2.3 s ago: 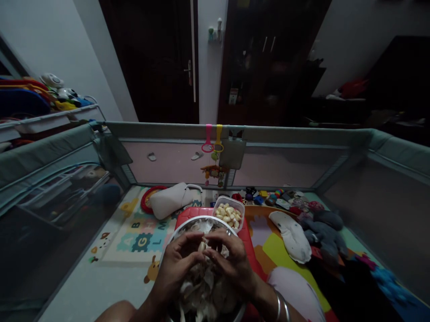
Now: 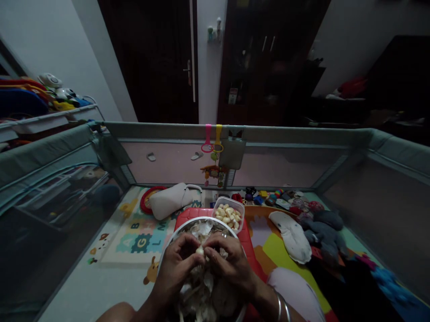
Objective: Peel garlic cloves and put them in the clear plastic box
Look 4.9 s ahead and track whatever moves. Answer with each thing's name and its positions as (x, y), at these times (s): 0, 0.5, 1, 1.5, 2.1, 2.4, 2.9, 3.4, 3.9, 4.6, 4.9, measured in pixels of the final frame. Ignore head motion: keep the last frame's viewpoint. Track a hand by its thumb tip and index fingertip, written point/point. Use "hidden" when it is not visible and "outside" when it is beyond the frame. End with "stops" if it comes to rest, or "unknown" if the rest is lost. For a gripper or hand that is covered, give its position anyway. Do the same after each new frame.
garlic clove: (200, 252) (199, 247) (199, 248) (201, 251) (234, 212) hidden hidden hidden hidden hidden hidden
partial garlic bulb: hidden hidden hidden hidden hidden hidden hidden (203, 252) (207, 247) (211, 246) (208, 250)
left hand: (203, 255)/(199, 250) (201, 251)/(196, 248) (200, 251)/(198, 244) (198, 254)/(201, 244) (195, 246)/(195, 232) (185, 242)/(183, 231) (172, 246)/(177, 239) (189, 260)/(199, 251) (201, 252)/(206, 239) (205, 249)/(216, 241) (200, 251)/(209, 251)
right hand: (207, 249)/(203, 251) (208, 248)/(208, 248) (212, 240)/(211, 247) (204, 252)/(201, 250) (235, 210)/(232, 208) (236, 212)/(233, 210) (198, 265)/(202, 258) (214, 251)/(209, 259) (214, 247)/(212, 249) (213, 252)/(211, 255) (208, 254)/(212, 262)

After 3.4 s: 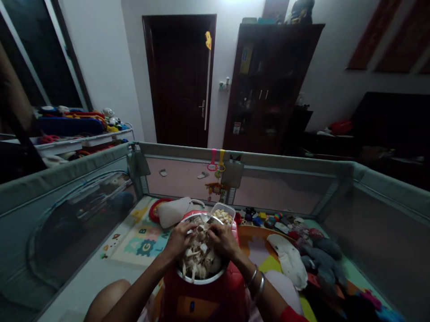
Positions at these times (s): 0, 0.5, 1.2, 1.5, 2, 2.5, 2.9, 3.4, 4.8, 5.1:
garlic clove: hidden hidden hidden hidden hidden (205, 230) (205, 226) (207, 226) (205, 224) (213, 221)
left hand: (194, 233)/(201, 229) (202, 229)/(206, 221) (205, 225)/(212, 222) (202, 224)/(207, 228) (200, 221)/(203, 219) (203, 230)/(203, 230) (201, 226)/(202, 230) (204, 227)/(208, 227) (203, 224)/(208, 229) (200, 223)/(204, 227)
right hand: (211, 231)/(207, 235) (211, 225)/(209, 227) (210, 229)/(208, 232) (207, 227)/(208, 235) (214, 234)/(210, 223) (210, 229)/(206, 229) (207, 227)/(205, 224) (208, 227)/(208, 223) (207, 229)/(207, 224) (213, 221)/(216, 218)

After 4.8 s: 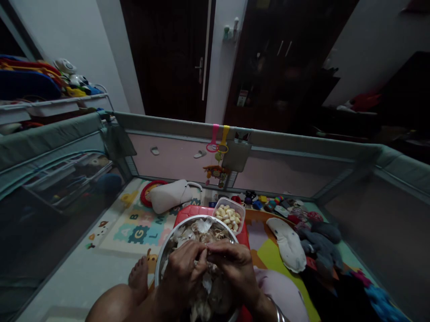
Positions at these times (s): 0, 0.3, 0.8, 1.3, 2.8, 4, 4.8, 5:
garlic clove: (206, 249) (219, 242) (209, 246) (209, 249) (218, 235) (201, 246) (216, 236) (213, 240)
left hand: (203, 250)/(211, 255) (199, 246)/(204, 252) (203, 252)/(211, 247) (205, 252)/(212, 255) (201, 252)/(202, 262) (197, 247)/(203, 252) (198, 250)/(198, 260) (196, 250)/(200, 254)
right hand: (210, 256)/(209, 250) (220, 244)/(223, 236) (212, 250)/(212, 241) (212, 253)/(210, 248) (219, 236)/(214, 229) (206, 257)/(201, 242) (218, 237)/(219, 228) (212, 244)/(213, 236)

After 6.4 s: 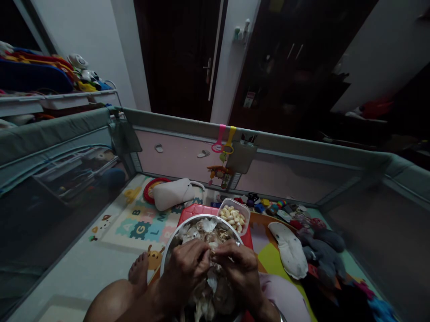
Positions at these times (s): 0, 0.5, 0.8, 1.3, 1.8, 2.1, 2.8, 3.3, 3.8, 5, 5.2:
garlic clove: (212, 250) (229, 243) (224, 241) (216, 252) (214, 256) (214, 258) (222, 241) (215, 247) (212, 253) (218, 242) (216, 246)
left hand: (206, 250)/(213, 256) (209, 247)/(214, 256) (210, 247)/(211, 257) (210, 253)/(220, 252) (206, 256)/(212, 261) (206, 252)/(211, 262) (203, 244)/(207, 251) (205, 253)/(211, 253) (206, 253)/(212, 259) (208, 251)/(215, 247) (208, 250)/(216, 251)
right hand: (216, 256)/(215, 256) (229, 247)/(234, 247) (226, 243)/(228, 241) (218, 251)/(218, 248) (216, 254)/(216, 252) (216, 255)/(215, 254) (225, 238)/(219, 234) (216, 250)/(214, 241) (214, 254)/(212, 246) (221, 240)/(216, 235) (218, 244)/(214, 239)

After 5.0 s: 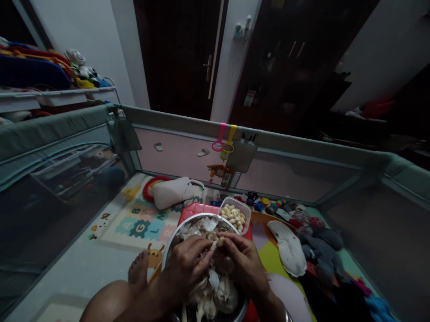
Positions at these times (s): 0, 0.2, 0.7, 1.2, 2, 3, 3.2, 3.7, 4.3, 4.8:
garlic clove: (220, 241) (218, 245) (218, 248) (230, 240) (245, 220) hidden hidden hidden hidden hidden
partial garlic bulb: hidden hidden hidden hidden hidden (219, 242) (220, 244) (217, 248) (212, 247) (212, 249)
left hand: (210, 250)/(217, 246) (211, 249)/(218, 250) (209, 247)/(215, 254) (208, 248)/(209, 259) (191, 245)/(203, 244) (204, 246)/(211, 235) (207, 249)/(212, 237) (209, 247)/(217, 243) (206, 248)/(211, 250) (206, 245)/(209, 247)
right hand: (223, 239)/(218, 234) (220, 243)/(216, 238) (218, 252)/(218, 246) (231, 239)/(224, 235) (245, 222)/(244, 216) (223, 241)/(218, 231) (221, 245)/(218, 233) (217, 252)/(214, 241) (214, 256)/(208, 244) (212, 258)/(210, 243)

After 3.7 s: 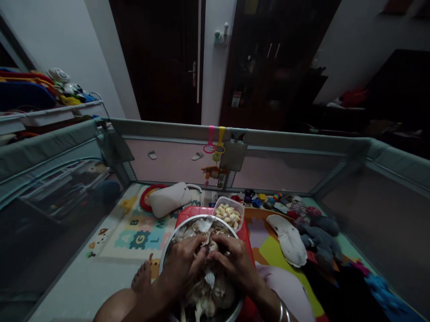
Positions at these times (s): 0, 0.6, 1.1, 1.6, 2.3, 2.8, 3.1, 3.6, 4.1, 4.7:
left hand: (203, 247)/(210, 242) (200, 248)/(205, 250) (199, 245)/(203, 247) (193, 235)/(196, 242) (198, 252)/(206, 238) (206, 249)/(219, 239) (203, 246)/(214, 243) (196, 238)/(202, 234) (201, 238)/(202, 230) (205, 235)/(198, 236)
right hand: (210, 251)/(208, 240) (208, 254)/(201, 244) (205, 257)/(203, 242) (212, 251)/(209, 235) (218, 246)/(212, 235) (214, 253)/(211, 244) (215, 255)/(213, 245) (214, 256)/(209, 240) (208, 244)/(200, 243) (207, 249)/(200, 240)

